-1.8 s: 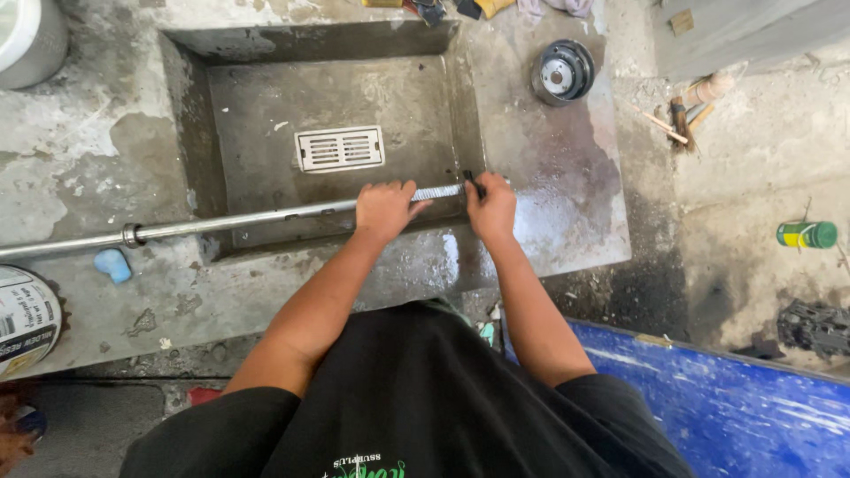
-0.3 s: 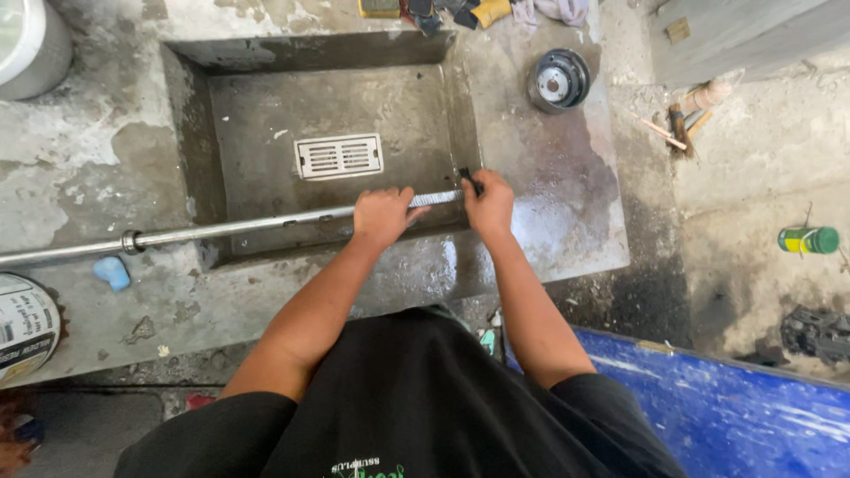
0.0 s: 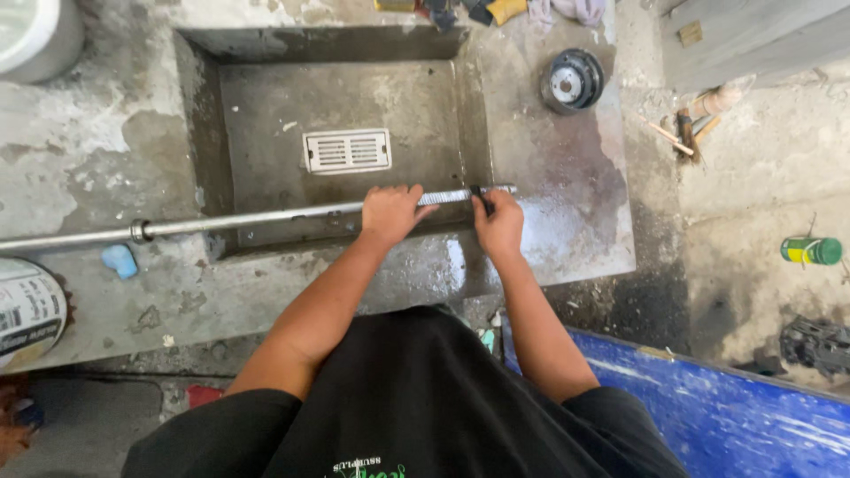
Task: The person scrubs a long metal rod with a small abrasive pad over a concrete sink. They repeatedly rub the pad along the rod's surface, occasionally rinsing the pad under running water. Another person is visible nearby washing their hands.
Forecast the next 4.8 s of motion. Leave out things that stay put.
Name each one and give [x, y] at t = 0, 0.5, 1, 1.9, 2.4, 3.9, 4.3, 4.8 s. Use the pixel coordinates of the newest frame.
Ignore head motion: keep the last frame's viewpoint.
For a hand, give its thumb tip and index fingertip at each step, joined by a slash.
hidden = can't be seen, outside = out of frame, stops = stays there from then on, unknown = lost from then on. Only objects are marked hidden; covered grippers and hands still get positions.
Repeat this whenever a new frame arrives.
small dark abrasive pad: [482, 199] [481, 198] [478, 187] [476, 192] [474, 182] [486, 201] [479, 192] [484, 198]

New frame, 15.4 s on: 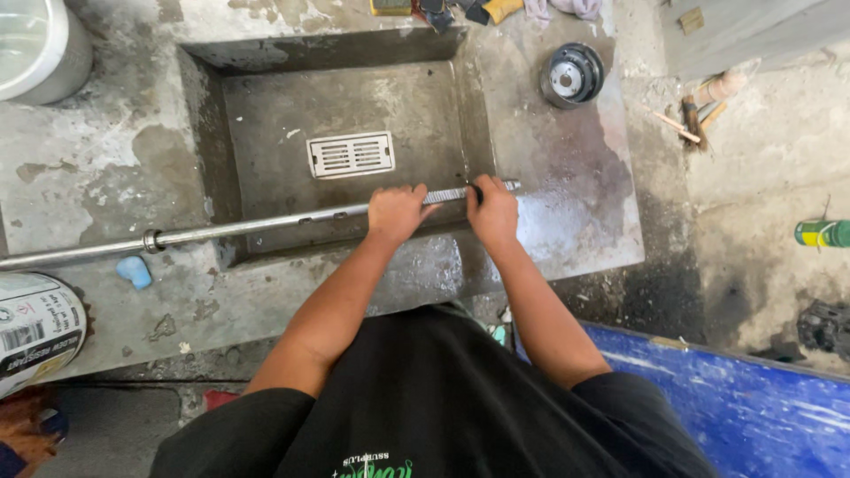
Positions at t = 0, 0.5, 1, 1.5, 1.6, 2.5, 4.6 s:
long steel rod with toothed end: [271, 223] [269, 221] [181, 177] stops
small dark abrasive pad: [475, 193] [514, 175] [461, 235] [463, 234] [467, 235] [463, 254] hidden
left hand: [439, 207]/[416, 201] [439, 207]/[416, 199] [448, 222]/[429, 210] [443, 236]/[446, 222] [449, 241]/[448, 224] [456, 244]/[456, 240] [347, 173]/[343, 168]
right hand: [468, 186]/[473, 184] [504, 171]/[510, 172] [481, 228]/[473, 221] [456, 236]/[462, 227] [458, 240]/[467, 228] [471, 249]/[472, 245] unknown

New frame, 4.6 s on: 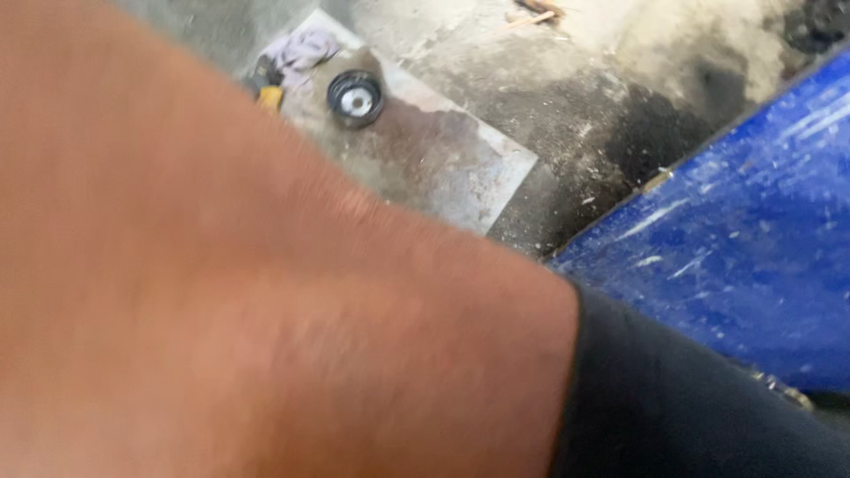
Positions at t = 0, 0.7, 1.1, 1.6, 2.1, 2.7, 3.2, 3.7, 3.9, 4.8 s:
long steel rod with toothed end: [216, 407] [216, 407] [216, 407] [216, 407] [216, 407] [216, 407] [132, 410] [126, 411] [125, 412] [117, 420]
small dark abrasive pad: hidden [252, 343] [277, 278] [259, 284] [279, 278] [285, 237] [296, 233] [294, 235] [291, 233] [284, 231]
left hand: [278, 300]/[274, 299] [238, 343]/[236, 345] [264, 275]/[262, 282] [235, 287]/[234, 293] [277, 292]/[274, 295] [267, 252]/[269, 255] [264, 280]/[249, 297] stops

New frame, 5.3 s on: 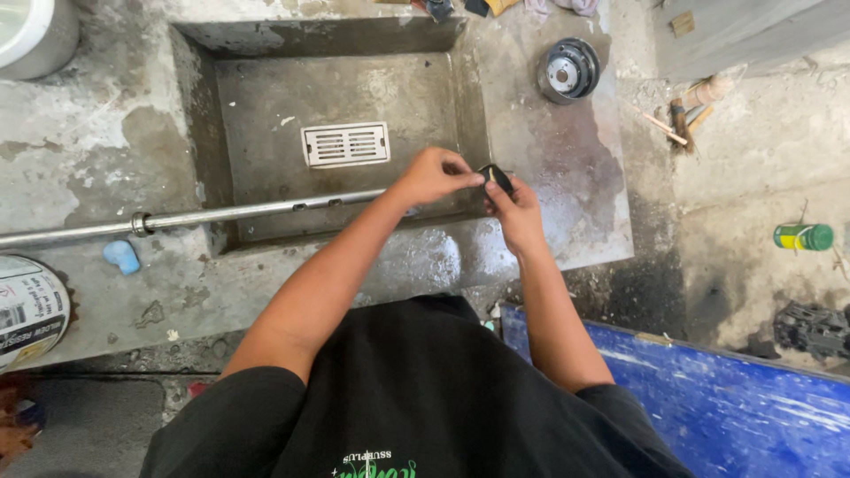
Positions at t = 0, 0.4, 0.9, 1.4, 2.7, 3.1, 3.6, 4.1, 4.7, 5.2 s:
long steel rod with toothed end: [260, 208] [260, 208] [260, 208] [260, 209] [259, 209] [262, 208] [265, 208] [269, 206] [278, 206] [277, 206]
small dark abrasive pad: [495, 181] [513, 184] [508, 168] [496, 184] [497, 181] [493, 177] [497, 186] [498, 176] stops
left hand: [480, 180]/[469, 178] [497, 181]/[492, 181] [486, 174]/[477, 171] [435, 195]/[393, 198] [436, 195]/[395, 199] [438, 195]/[399, 197] stops
right hand: [490, 182]/[487, 180] [514, 190]/[507, 182] [499, 178]/[501, 179] [488, 180]/[494, 180] [488, 175]/[495, 172] [486, 171]/[492, 168] [489, 175]/[495, 173] [494, 169]/[501, 166] stops

